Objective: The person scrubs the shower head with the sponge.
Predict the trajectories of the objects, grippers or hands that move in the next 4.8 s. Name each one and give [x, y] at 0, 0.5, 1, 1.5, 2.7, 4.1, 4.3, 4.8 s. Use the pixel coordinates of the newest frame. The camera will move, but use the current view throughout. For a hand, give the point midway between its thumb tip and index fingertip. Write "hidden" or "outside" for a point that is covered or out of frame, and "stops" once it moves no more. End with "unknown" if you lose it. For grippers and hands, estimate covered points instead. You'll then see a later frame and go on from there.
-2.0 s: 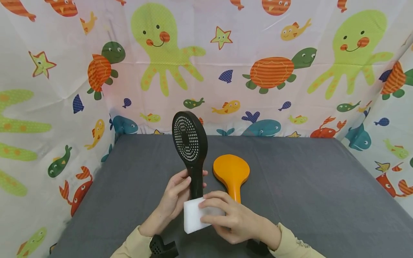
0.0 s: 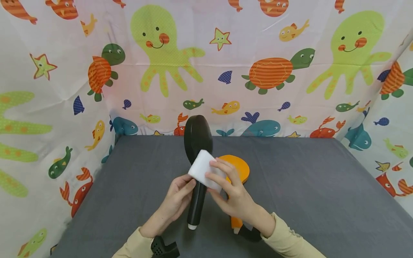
white sponge: [206, 171] [195, 200] [194, 203] [208, 170] [196, 189] [198, 203] [202, 179] [197, 205]
right hand: [208, 185] [205, 208] [204, 211] [210, 185] [205, 200] [208, 207] [208, 195] [207, 209]

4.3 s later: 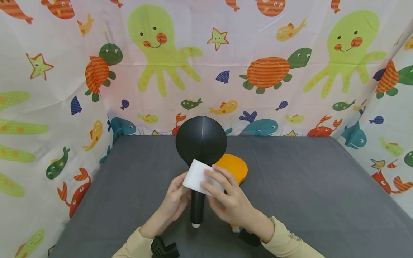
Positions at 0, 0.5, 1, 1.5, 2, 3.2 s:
white sponge: [201, 178] [196, 204] [203, 204] [203, 183] [213, 176] hidden
right hand: [206, 194] [205, 208] [208, 209] [205, 190] [210, 180] unknown

